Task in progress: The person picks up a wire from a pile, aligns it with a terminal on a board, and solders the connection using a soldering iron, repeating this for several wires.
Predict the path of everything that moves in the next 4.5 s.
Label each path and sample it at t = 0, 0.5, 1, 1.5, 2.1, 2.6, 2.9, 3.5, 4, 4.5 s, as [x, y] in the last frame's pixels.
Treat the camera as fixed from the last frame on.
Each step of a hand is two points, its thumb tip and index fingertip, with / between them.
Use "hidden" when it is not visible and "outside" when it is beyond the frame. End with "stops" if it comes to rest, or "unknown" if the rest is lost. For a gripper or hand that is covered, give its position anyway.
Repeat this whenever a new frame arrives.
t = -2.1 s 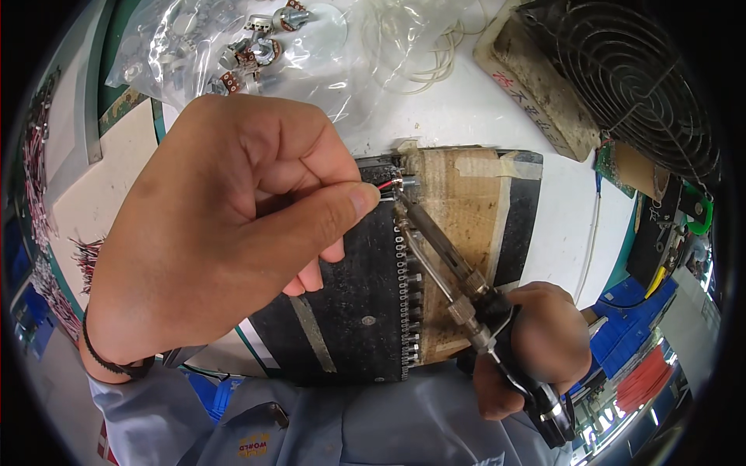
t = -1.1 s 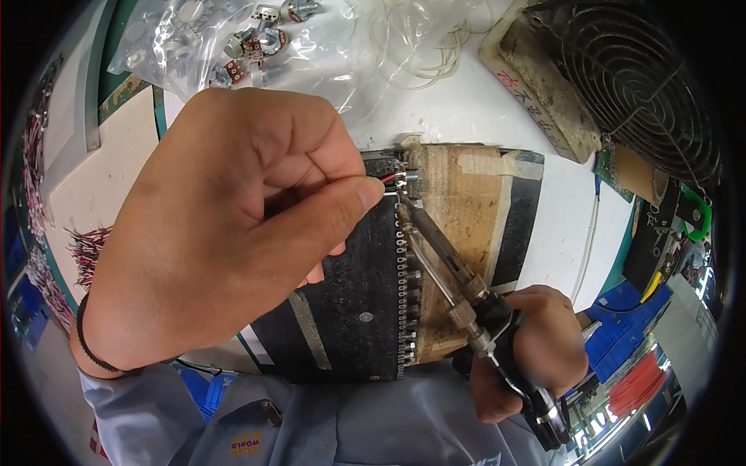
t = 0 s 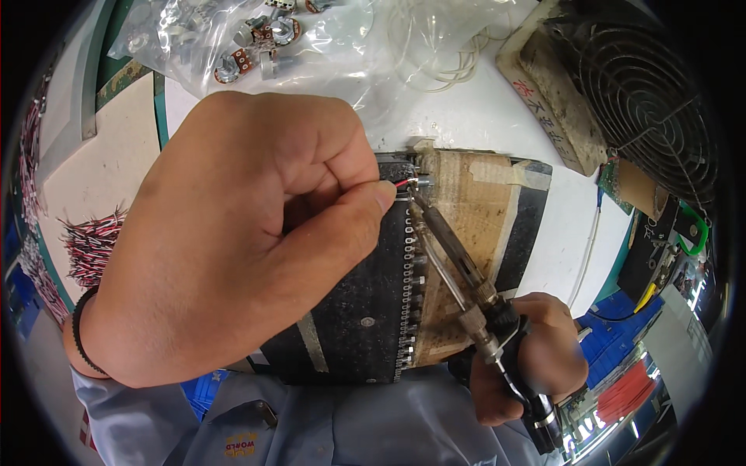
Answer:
soldering iron with solder feed tube: [493, 312] [512, 312] [542, 317] [567, 353] [502, 411] [391, 406] [428, 433] [488, 388] [474, 395] [477, 412]
red, white and black wire: [400, 186] [400, 185] [389, 154] [238, 179] stops
red, white and black wire: hidden hidden hidden hidden hidden [204, 355] [332, 421] [388, 416] [373, 406] [382, 418]
left hand: [376, 190]/[359, 213] [383, 180]/[352, 208] [371, 183]/[333, 203] [146, 284]/[109, 251] [93, 262]/[87, 242] [187, 366]/[188, 359] [298, 411]/[299, 401] [378, 428]/[363, 408] [350, 411]/[351, 399] [357, 419]/[354, 407]
right hand: [471, 403]/[522, 344] [502, 412]/[552, 344] [508, 402]/[580, 318] [552, 425]/[593, 329] outside/[547, 392] [315, 405]/[343, 397] [359, 416]/[409, 446] [410, 397]/[483, 383] [399, 403]/[460, 386] [394, 418]/[469, 407]

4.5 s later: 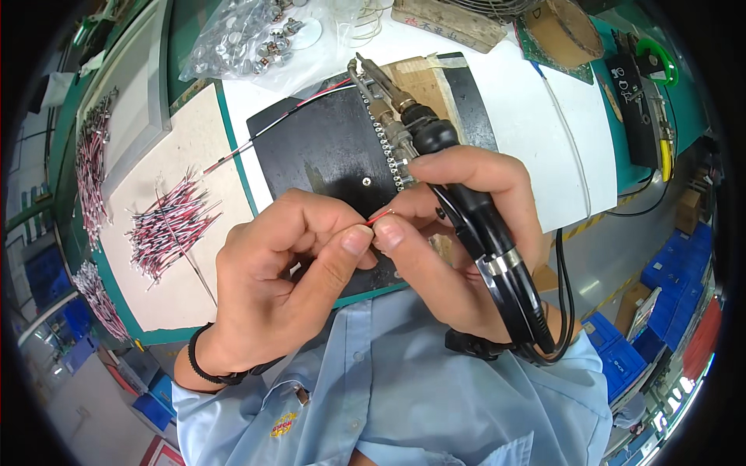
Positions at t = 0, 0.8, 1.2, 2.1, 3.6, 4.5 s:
soldering iron with solder feed tube: [457, 186] [492, 122] [465, 158] [472, 160] [475, 171] [460, 166]
red, white and black wire: [373, 220] [363, 117] [370, 125] hidden [374, 124] [375, 125]
left hand: [356, 240]/[353, 231] [345, 105]/[340, 118] [346, 110]/[338, 121] unknown
right hand: [389, 228]/[425, 155] [481, 214]/[516, 119] [467, 242]/[485, 155] [460, 246]/[491, 159] [482, 257]/[499, 165] [471, 246]/[484, 158]

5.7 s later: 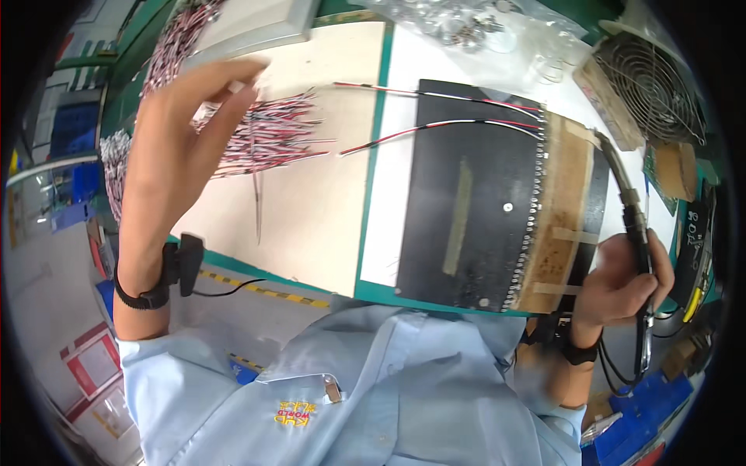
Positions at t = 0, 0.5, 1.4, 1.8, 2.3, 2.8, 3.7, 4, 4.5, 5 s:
soldering iron with solder feed tube: [635, 227] [635, 270] [547, 307] [551, 287] [581, 287] [573, 288] [571, 286] [566, 281] [571, 282] [602, 230]
red, white and black wire: [255, 169] [251, 169] [367, 216] [474, 271] [501, 279] [487, 301] [478, 264] [474, 279] [492, 269] [512, 221]
left hand: [254, 91]/[265, 62] [239, 176]/[250, 157] [333, 211]/[332, 208] [454, 285]/[444, 276] [507, 288]/[487, 284] [495, 293]/[479, 298] [488, 252]/[476, 252] [489, 269]/[477, 271] [486, 283]/[478, 274] [520, 223]/[508, 219]
right hand: [655, 285]/[652, 226] [643, 359]/[659, 280] [495, 315]/[546, 254] [492, 289]/[543, 243] [526, 295]/[571, 250] [531, 293]/[574, 243] [506, 300]/[572, 255] [507, 296]/[549, 273] [517, 288]/[571, 243] [553, 237]/[602, 194]

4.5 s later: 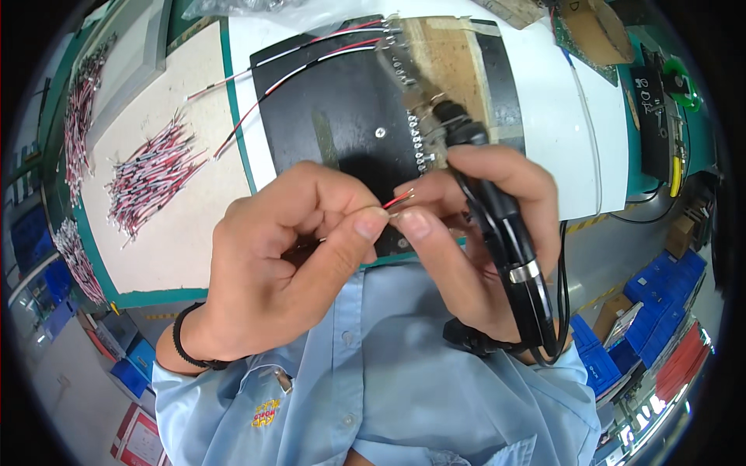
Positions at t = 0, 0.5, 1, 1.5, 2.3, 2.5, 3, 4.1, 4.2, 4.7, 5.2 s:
soldering iron with solder feed tube: [480, 186] [501, 110] [489, 86] [483, 86] [512, 135] [494, 154] [495, 137] [490, 146] [495, 144] [504, 149] [508, 142]
red, white and black wire: [388, 206] [393, 135] [394, 109] [388, 110] [383, 76] stops
left hand: [369, 224]/[361, 218] [381, 143]/[369, 145] [382, 98]/[369, 111] [376, 102]/[361, 114] [368, 68]/[360, 82] stops
right hand: [413, 217]/[456, 139] [439, 143]/[479, 69] [429, 111]/[467, 56] [423, 111]/[458, 51] [515, 235]/[548, 132] [492, 258]/[524, 154] [504, 236]/[520, 136] [511, 232]/[517, 145] [512, 235]/[519, 145] [515, 256]/[533, 151] [538, 238]/[541, 140]

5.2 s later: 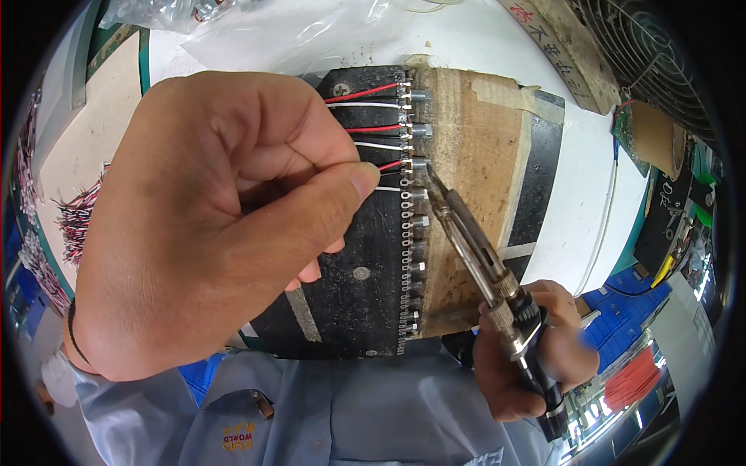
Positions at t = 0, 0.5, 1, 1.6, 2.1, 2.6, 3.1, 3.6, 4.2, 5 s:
soldering iron with solder feed tube: [516, 309] [514, 312] [492, 311] [509, 312] [538, 293] [568, 283] [569, 298] [447, 397] [503, 365] [459, 397]
red, white and black wire: [385, 172] [383, 170] [382, 170] [385, 168] [392, 157] [239, 183] stops
red, white and black wire: hidden hidden hidden hidden hidden hidden [78, 211] [226, 375] [391, 379] [359, 410]
left hand: [355, 171]/[338, 189] [360, 162]/[345, 186] [366, 163]/[344, 183] [370, 167]/[344, 182] [363, 178]/[333, 191] [85, 227]/[71, 202] [65, 241]/[60, 228] [181, 356]/[173, 346] [364, 382]/[354, 365] [345, 410]/[335, 394]
right hand: [496, 428]/[550, 341] [487, 429]/[554, 344] [472, 429]/[529, 336] [487, 431]/[532, 343] [512, 415]/[577, 320] [556, 350]/[598, 265] [563, 321]/[605, 254] [355, 374]/[424, 398] [410, 374]/[510, 346] [389, 401]/[454, 382]

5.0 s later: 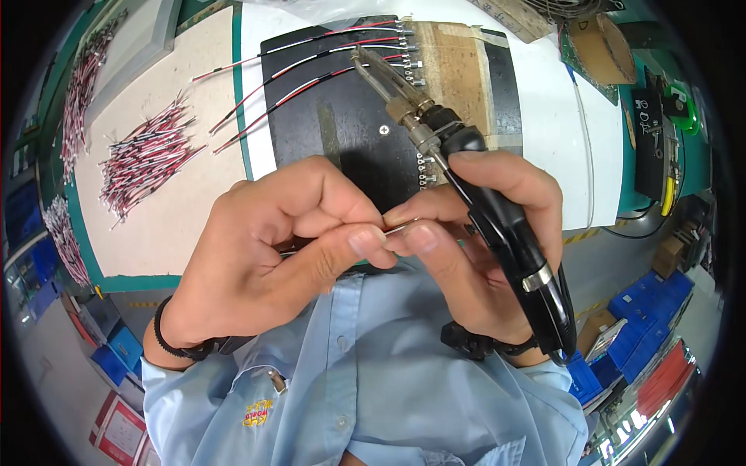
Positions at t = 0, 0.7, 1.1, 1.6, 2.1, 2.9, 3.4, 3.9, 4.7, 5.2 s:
soldering iron with solder feed tube: [478, 186] [479, 199] [484, 196] [478, 183] [462, 199] [513, 148] [521, 154] [497, 174] [512, 176] [497, 177]
red, white and black wire: [385, 233] [382, 230] [385, 222] [363, 206] [367, 223] [376, 156] [395, 91] stops
left hand: [369, 231]/[360, 230] [370, 243]/[356, 229] [371, 223]/[359, 226] [343, 192]/[340, 210] [347, 218]/[344, 217] [362, 154]/[351, 163] [378, 85]/[367, 99] [377, 93]/[362, 103] stops
right hand: [415, 233]/[462, 143] [406, 233]/[455, 144] [411, 229]/[463, 148] [409, 223]/[461, 148] [385, 230]/[441, 147] [454, 181]/[501, 121] [516, 246]/[550, 149] [511, 274]/[522, 171] [527, 286]/[542, 177] [505, 272]/[527, 172]

